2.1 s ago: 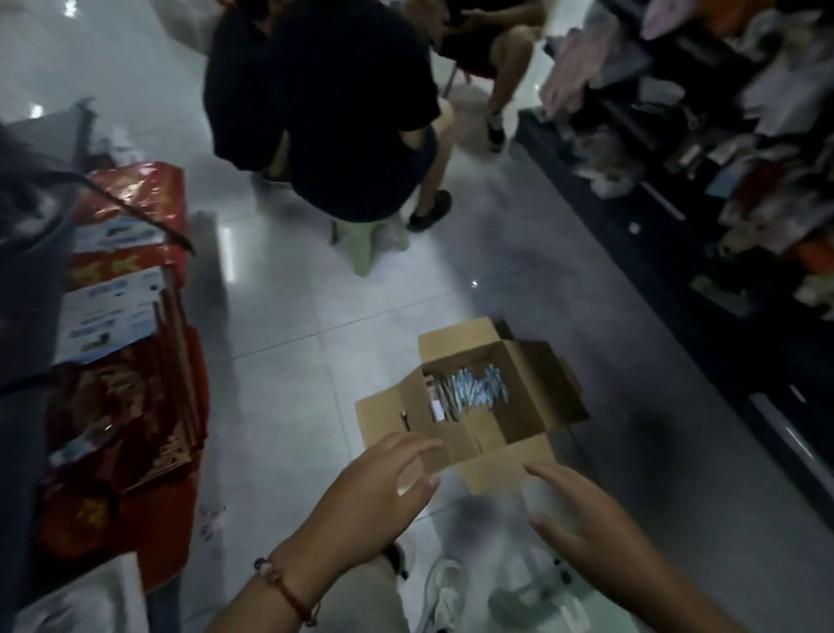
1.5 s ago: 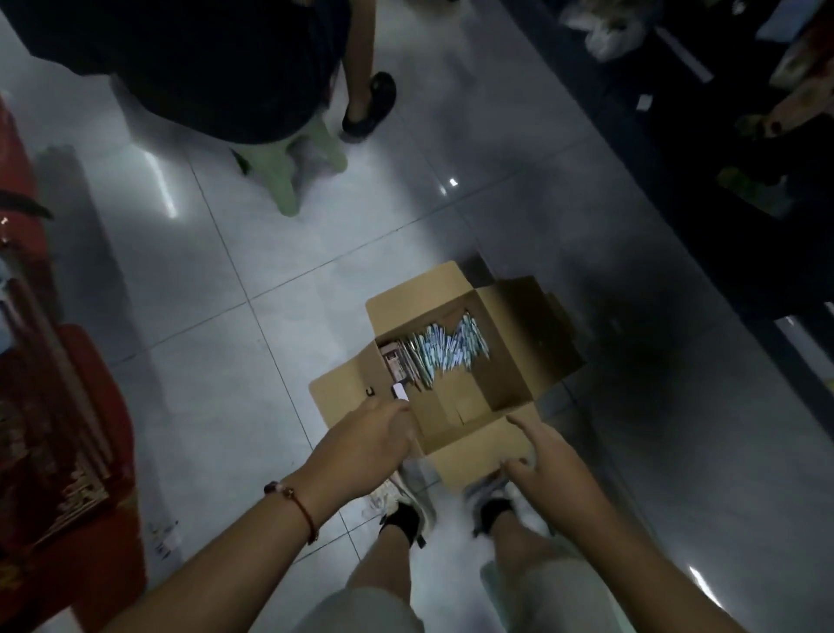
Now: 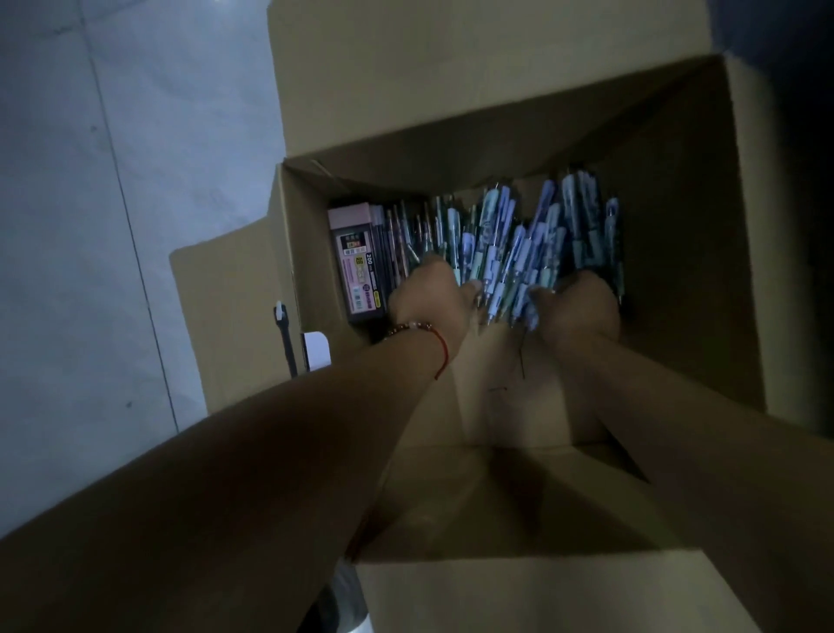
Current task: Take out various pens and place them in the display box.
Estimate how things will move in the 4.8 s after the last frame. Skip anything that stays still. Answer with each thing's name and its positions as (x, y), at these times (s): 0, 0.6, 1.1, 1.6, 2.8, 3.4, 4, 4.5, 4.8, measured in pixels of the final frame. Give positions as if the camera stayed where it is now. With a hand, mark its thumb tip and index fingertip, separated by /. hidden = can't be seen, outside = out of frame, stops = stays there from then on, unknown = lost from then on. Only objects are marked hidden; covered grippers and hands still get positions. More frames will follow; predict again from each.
left hand: (475, 270)/(435, 265) (478, 294)/(467, 324) unknown
right hand: (536, 279)/(555, 284) (549, 310)/(557, 318) unknown

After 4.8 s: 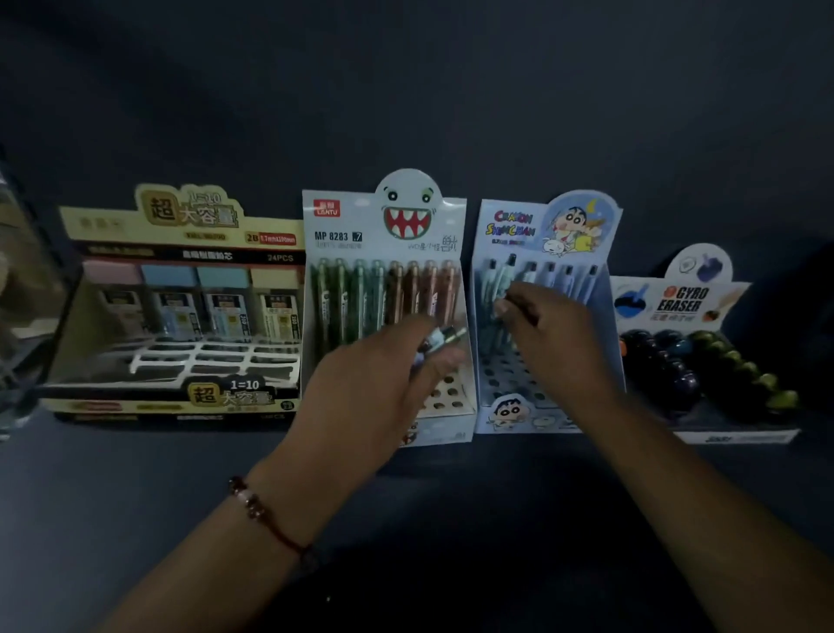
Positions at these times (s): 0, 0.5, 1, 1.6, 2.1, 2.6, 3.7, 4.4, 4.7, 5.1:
translucent green pen: (450, 338) (486, 369) (504, 380) (514, 437) (429, 342) (327, 320) (322, 330) (323, 321) stops
mint green cartoon pen: (430, 343) (462, 373) (485, 388) (479, 390) (305, 415) (230, 367) (233, 372) (268, 412) (337, 400) (406, 431)
left hand: (462, 351)/(446, 326) (496, 387)/(479, 357) (520, 398)/(525, 351) (521, 405)/(511, 366) (287, 437)/(309, 402) (218, 386)/(237, 345) (217, 381)/(245, 347) (261, 438)/(266, 348) (242, 411)/(254, 335) (269, 455)/(293, 376)
right hand: (498, 301)/(505, 324) (489, 321)/(491, 338) (507, 400)/(487, 394) (549, 370)/(538, 378) (416, 300)/(419, 271) (319, 286)/(334, 265) (306, 318)/(316, 303) (282, 407)/(285, 389) (397, 353)/(386, 367) (436, 364)/(433, 370)

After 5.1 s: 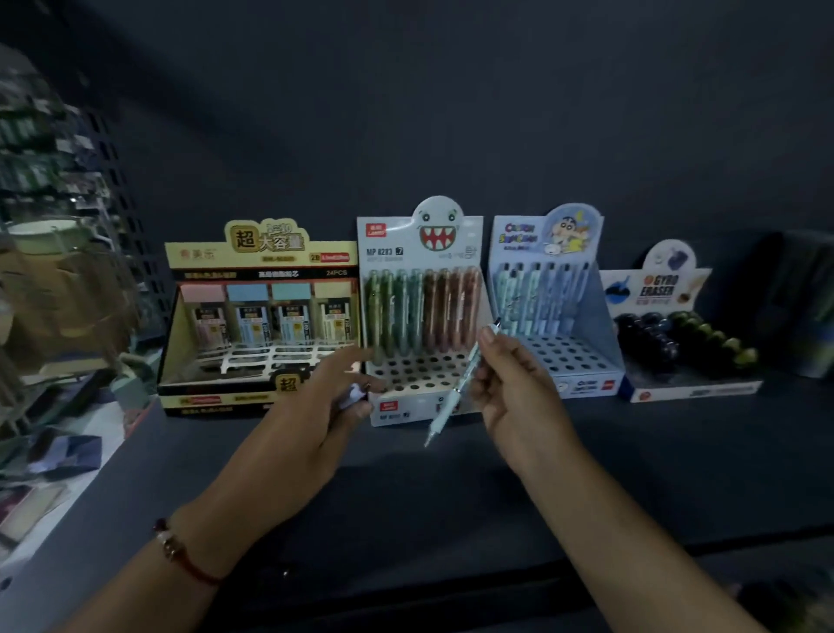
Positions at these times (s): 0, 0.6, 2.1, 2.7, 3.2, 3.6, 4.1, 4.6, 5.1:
mint green cartoon pen: (460, 388) (549, 284) (520, 303) (520, 303) (520, 303) (520, 303) (520, 303) hidden hidden
lavender blue cartoon pen: (352, 395) (512, 364) (463, 335) (604, 274) (575, 299) (560, 306) (570, 312) hidden hidden
left hand: (369, 404)/(383, 346) (499, 375)/(513, 343) (469, 352)/(459, 344) (553, 414)/(561, 379) (561, 423)/(566, 388) (564, 422)/(569, 390) (623, 473)/(639, 436) unknown
right hand: (478, 336)/(476, 340) (566, 254)/(568, 248) (464, 348)/(461, 337) (613, 257)/(608, 250) (577, 285)/(573, 276) (558, 298)/(569, 317) (637, 409)/(624, 380) unknown

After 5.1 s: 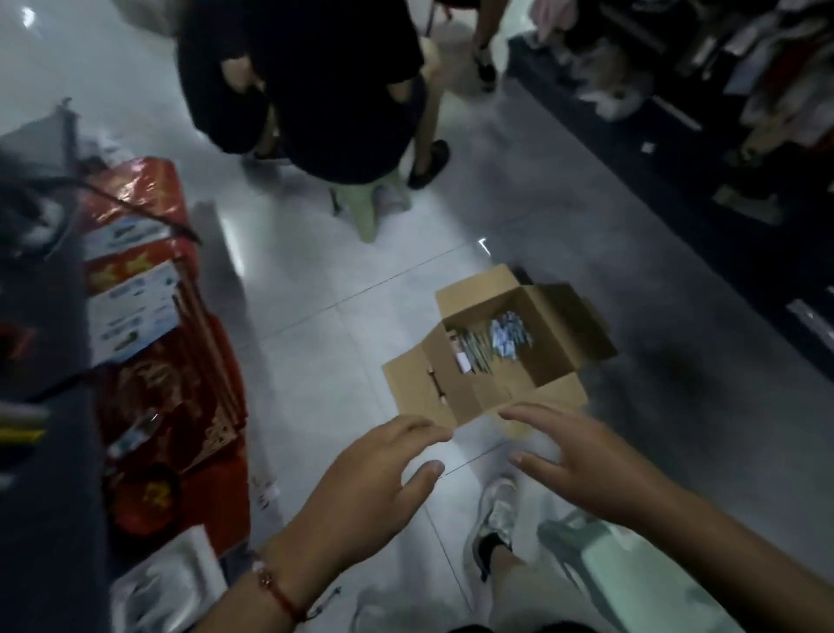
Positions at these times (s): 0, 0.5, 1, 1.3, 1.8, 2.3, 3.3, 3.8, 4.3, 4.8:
lavender blue cartoon pen: hidden hidden hidden hidden hidden hidden (506, 342) (523, 237) outside outside
lavender blue cartoon pen: hidden hidden hidden hidden (493, 332) (486, 337) (476, 335) (508, 252) (521, 30) outside
translucent green pen: hidden hidden hidden hidden hidden (490, 345) (477, 342) (507, 270) (514, 66) (501, 29)
mint green cartoon pen: hidden hidden hidden hidden (489, 331) (483, 340) (470, 334) (503, 253) (498, 51) (478, 50)
left hand: (443, 457)/(456, 425) (480, 311)/(488, 305) (490, 321)/(493, 326) (503, 337)/(493, 338) (494, 338)/(493, 343) (491, 342)/(497, 342) (474, 333)/(482, 347) (513, 255)/(520, 263) (518, 55)/(521, 86) outside/(542, 30)
right hand: (508, 454)/(496, 406) (529, 336)/(528, 316) (513, 335)/(515, 329) (509, 346)/(510, 347) (508, 344)/(511, 348) (504, 344)/(505, 348) (503, 347)/(505, 351) (514, 240)/(508, 253) outside/(478, 0) outside/(439, 41)

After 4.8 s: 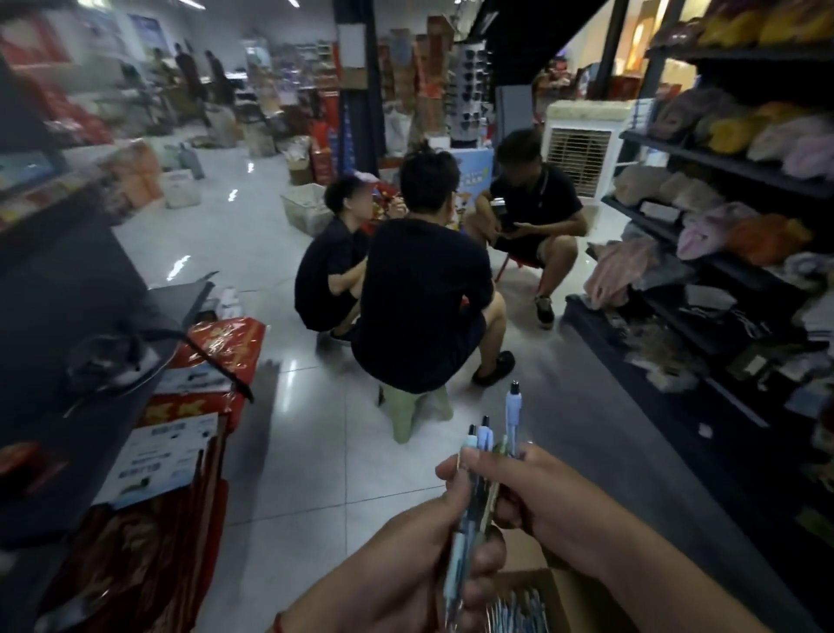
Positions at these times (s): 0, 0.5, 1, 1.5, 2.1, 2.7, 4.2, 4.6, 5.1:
lavender blue cartoon pen: (512, 428) (342, 501) outside hidden hidden hidden hidden hidden hidden
lavender blue cartoon pen: (480, 470) (276, 531) outside hidden hidden hidden hidden hidden hidden
translucent green pen: (487, 509) (282, 564) outside hidden hidden hidden hidden hidden hidden
mint green cartoon pen: (463, 522) (261, 576) outside hidden hidden hidden hidden hidden hidden
left hand: (483, 456)/(528, 513) (284, 585)/(299, 579) outside unknown
right hand: (456, 451)/(439, 476) (356, 522)/(332, 548) outside unknown

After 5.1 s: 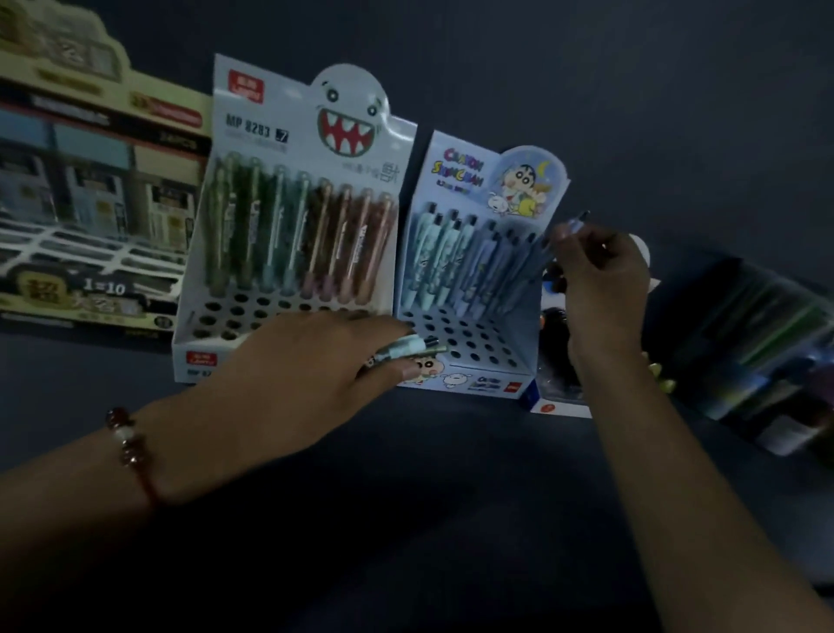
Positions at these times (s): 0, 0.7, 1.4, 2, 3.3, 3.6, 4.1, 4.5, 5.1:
lavender blue cartoon pen: (545, 258) (513, 285) (511, 281) (511, 281) (511, 281) (511, 281) (511, 281) (511, 281) hidden
translucent green pen: (420, 352) (426, 353) (433, 329) (440, 277) (246, 237) (236, 236) (245, 233) stops
mint green cartoon pen: (395, 351) (396, 352) (391, 330) (261, 307) (134, 307) (133, 305) (157, 310) (404, 368) (477, 267)
left hand: (422, 363)/(424, 321) (434, 361)/(425, 332) (419, 345)/(412, 360) (264, 301)/(308, 272) (139, 317)/(159, 311) (139, 316)/(159, 312) (172, 325)/(198, 304) (371, 408)/(389, 349) (425, 422)/(442, 355)
right hand: (560, 225)/(563, 239) (519, 261)/(532, 285) (429, 335)/(414, 317) (498, 242)/(479, 228) (240, 208)/(263, 178) (232, 212)/(250, 190) (180, 290)/(192, 245) (466, 343)/(454, 324) (499, 237)/(508, 216)

